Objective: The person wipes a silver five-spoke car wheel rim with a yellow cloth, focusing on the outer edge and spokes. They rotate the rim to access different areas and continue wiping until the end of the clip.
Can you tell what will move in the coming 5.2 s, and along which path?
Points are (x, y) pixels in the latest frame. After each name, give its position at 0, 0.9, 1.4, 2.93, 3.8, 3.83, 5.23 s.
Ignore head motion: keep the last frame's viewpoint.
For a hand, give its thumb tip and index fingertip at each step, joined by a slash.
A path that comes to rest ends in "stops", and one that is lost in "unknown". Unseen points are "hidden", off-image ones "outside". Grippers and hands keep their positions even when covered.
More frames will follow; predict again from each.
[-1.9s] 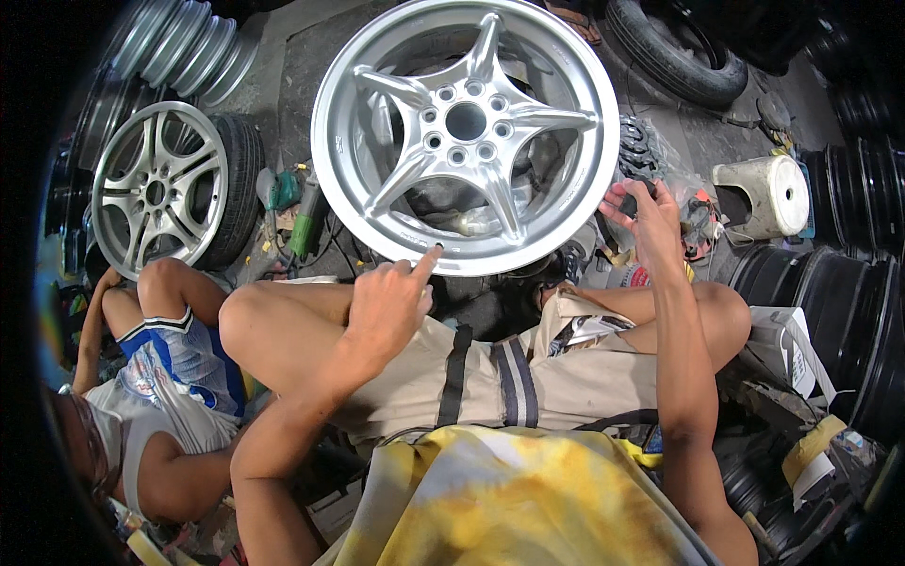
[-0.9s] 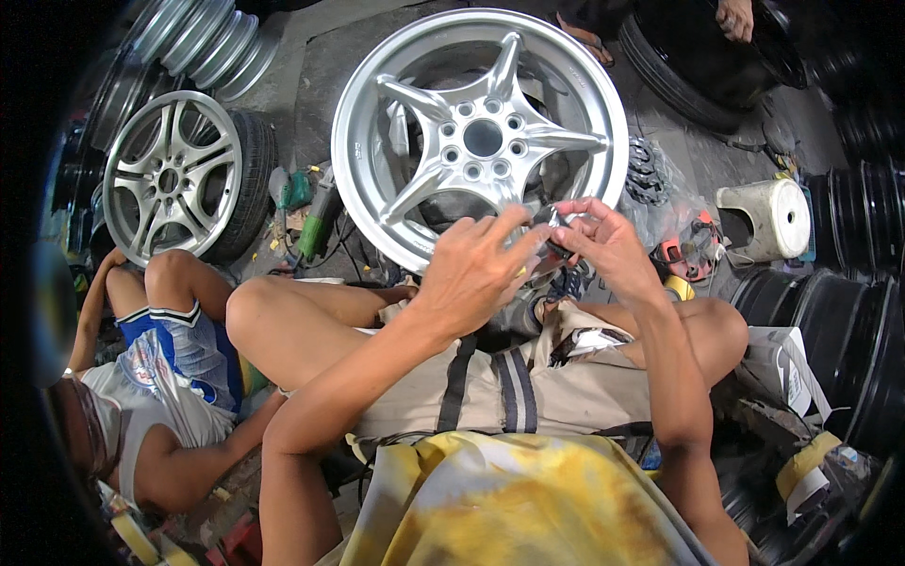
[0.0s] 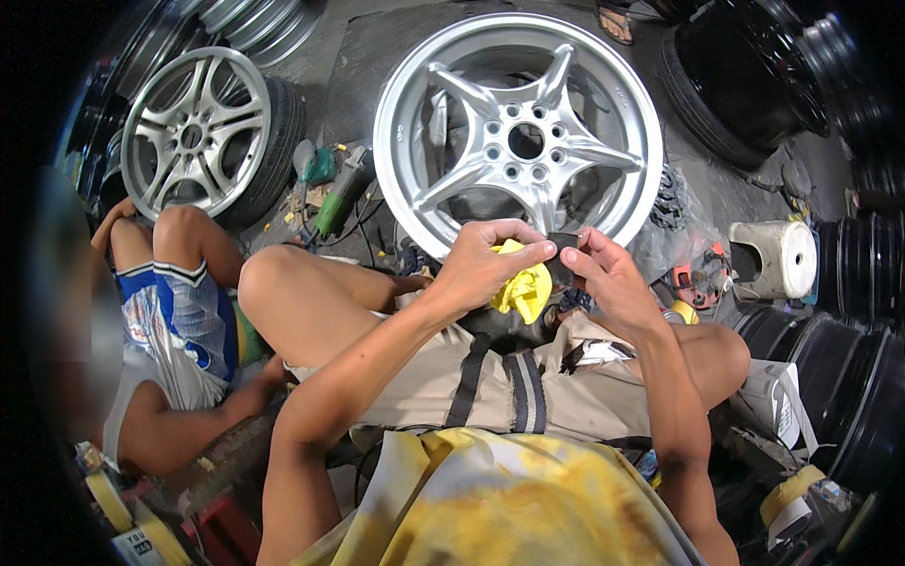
silver five-spoke wheel rim: (523, 144) (537, 145) (536, 146) (532, 145) (529, 141) (532, 143) (545, 137)
yellow cloth: (522, 284) (389, 112) (389, 112) (383, 113) (382, 108) (384, 107) (425, 75)
small dark sandpaper piece: (563, 242) (519, 274) (503, 276) (511, 277) (512, 275) (508, 273) hidden
left hand: (552, 249)/(546, 253) (422, 102)/(398, 119) (419, 100)/(397, 114) (401, 92)/(408, 112) (398, 90)/(408, 111) (400, 89)/(409, 109) (441, 68)/(416, 88)
right hand: (565, 251)/(567, 253) (515, 288)/(508, 270) (519, 287)/(508, 266) (543, 291)/(525, 268) (538, 288)/(522, 268) (534, 285)/(519, 267) (667, 140)/(663, 148)

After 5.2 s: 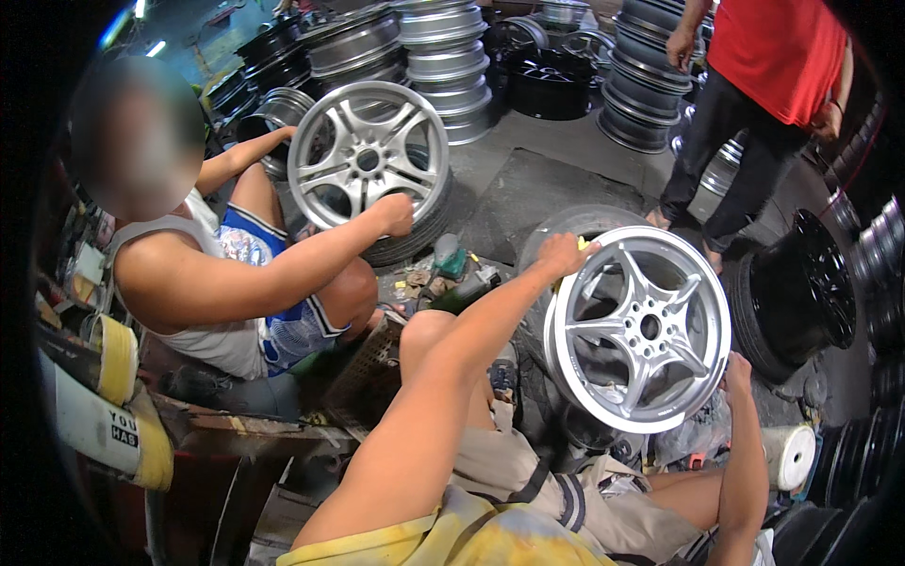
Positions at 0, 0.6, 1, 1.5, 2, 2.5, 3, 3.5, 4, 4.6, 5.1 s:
silver five-spoke wheel rim: (643, 328) (633, 294) (629, 292) (630, 294) (615, 288) stops
yellow cloth: (584, 245) (572, 207) (552, 241) (581, 326) (654, 279) (680, 304) (780, 347) (778, 353) (773, 359) (753, 299) (726, 300)
small dark sandpaper piece: hidden hidden hidden (746, 341) (644, 327) hidden hidden hidden hidden hidden (763, 362)
left hand: (601, 247)/(570, 250) (574, 216)/(556, 206) (547, 263)/(563, 244) (600, 367)/(619, 343) (646, 289)/(635, 284) (355, 283)/(339, 281) (203, 318)/(246, 328) (200, 375)/(221, 362) (198, 353)/(232, 360) (653, 360)/(653, 262) (695, 321)/(705, 294)
right hand: (728, 352)/(722, 358) (715, 326)/(709, 330) (717, 318)/(712, 330) (746, 339)/(739, 347) (662, 328)/(657, 320) (699, 298)/(694, 294) (789, 340)/(793, 343) (789, 345)/(796, 348) (786, 353)/(790, 358) (775, 317)/(778, 299) (771, 372)/(762, 358)

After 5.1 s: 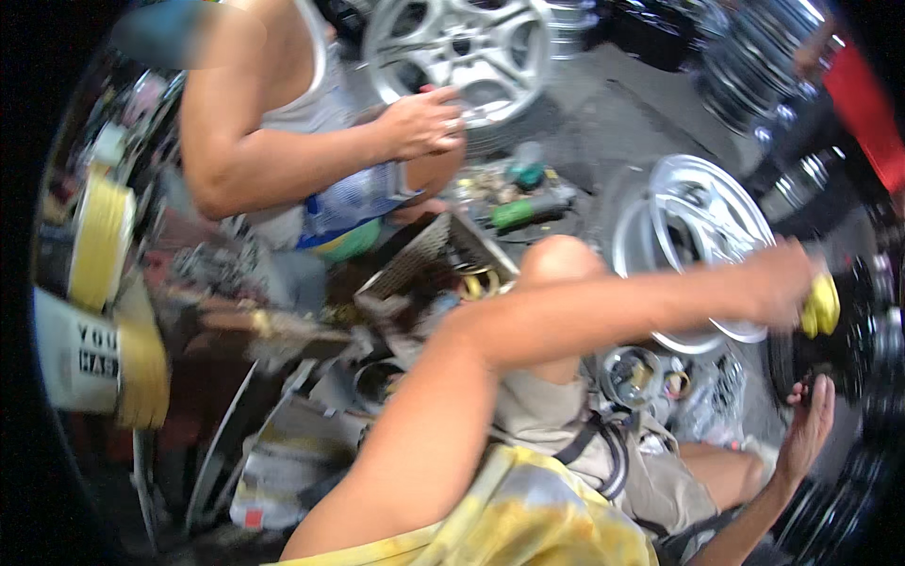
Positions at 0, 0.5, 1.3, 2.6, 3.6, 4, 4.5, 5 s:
silver five-spoke wheel rim: (700, 238) (700, 238) (709, 263) (702, 281) (706, 281) (700, 278) (703, 285) (709, 290)
yellow cloth: (820, 304) (660, 115) (636, 180) (595, 259) (622, 201) (632, 191) (672, 177) (629, 192)
small dark sandpaper piece: (817, 375) (793, 356) hidden hidden hidden (722, 366) (649, 340) (575, 327)
left hand: (791, 311)/(804, 290) (674, 125)/(672, 100) (662, 181)/(648, 185) (646, 258)/(627, 254) (666, 192)/(639, 195) (671, 187)/(647, 186) (692, 188)/(662, 177) (680, 196)/(661, 185)
right hand: (822, 387)/(816, 372) (793, 355)/(790, 355) (772, 322)/(763, 326) (770, 316)/(771, 320) (769, 349)/(764, 349) (719, 361)/(723, 350) (657, 362)/(655, 350) (605, 351)/(597, 333)

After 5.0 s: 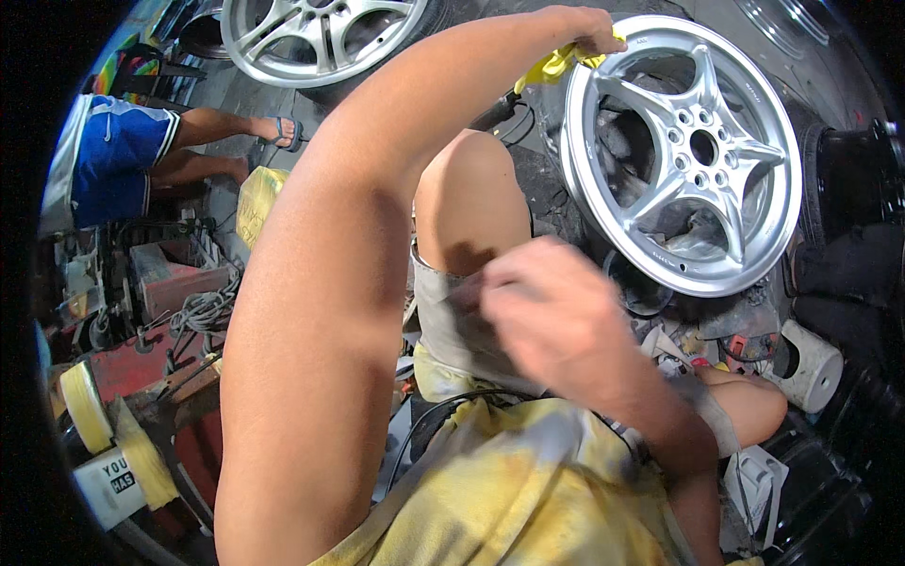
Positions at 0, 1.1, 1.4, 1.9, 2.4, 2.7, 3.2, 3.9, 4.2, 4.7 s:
yellow cloth: (557, 64) (591, 34) stops
small dark sandpaper piece: (468, 291) (635, 264) (625, 246) (642, 264) (626, 256) (625, 258) (628, 253) (637, 244) (631, 238) (632, 249)
right hand: (525, 307)/(498, 292) (639, 286)/(646, 265) (633, 280)/(636, 253) (637, 284)/(640, 258) (637, 278)/(637, 251) (633, 283)/(636, 255) (644, 271)/(637, 255) (653, 267)/(644, 251) (647, 257)/(639, 243) (709, 272)/(708, 272)

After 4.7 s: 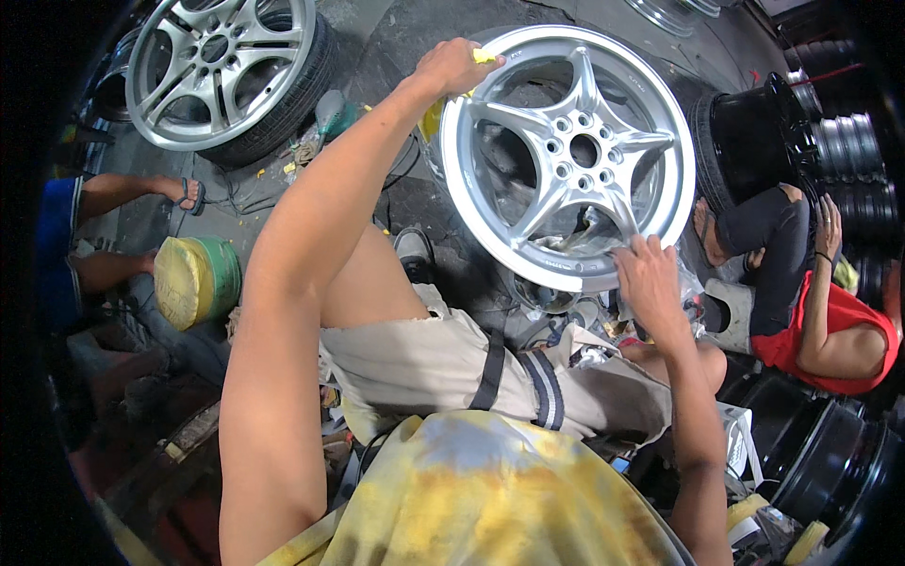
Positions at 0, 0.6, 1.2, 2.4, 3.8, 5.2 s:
yellow cloth: (481, 58) (441, 102) (543, 219) (447, 103) (452, 112) (451, 111)
small dark sandpaper piece: (536, 260) (540, 272) (658, 199) (540, 255) (472, 220) (527, 219)
left hand: (507, 65)/(481, 61) (511, 71)/(471, 60) (599, 259)/(616, 244) (502, 72)/(458, 76) stops
right hand: (617, 265)/(617, 265) (567, 268)/(566, 272) (661, 210)/(658, 197) (553, 277)/(551, 252) (487, 244)/(474, 214) (530, 216)/(523, 205)

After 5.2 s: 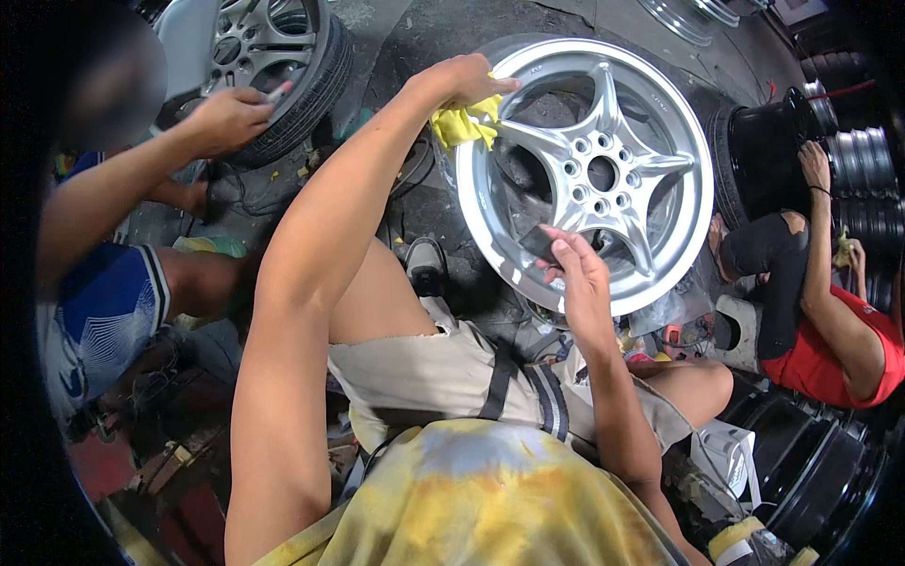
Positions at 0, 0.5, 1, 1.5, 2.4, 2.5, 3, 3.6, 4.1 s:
yellow cloth: (467, 123) (473, 121) (474, 121) (473, 121) (486, 119) (484, 118) (486, 122) (487, 150) (529, 258)
small dark sandpaper piece: (540, 241) (499, 255) (507, 252) (484, 226) (490, 214) (487, 209) (531, 181) hidden hidden
left hand: (522, 88)/(475, 93) (523, 90)/(478, 89) (528, 88)/(475, 93) (528, 89)/(475, 97) (534, 89)/(484, 98) (532, 89)/(482, 97) (536, 90)/(485, 91) (473, 186)/(489, 160) (516, 284)/(528, 276)
right hand: (544, 238)/(537, 226) (512, 256)/(524, 247) (511, 255)/(520, 243) (488, 225)/(503, 230) (486, 219)/(509, 229) (482, 214)/(506, 224) (525, 179)/(536, 186) (607, 257)/(611, 267) (635, 250)/(637, 262)

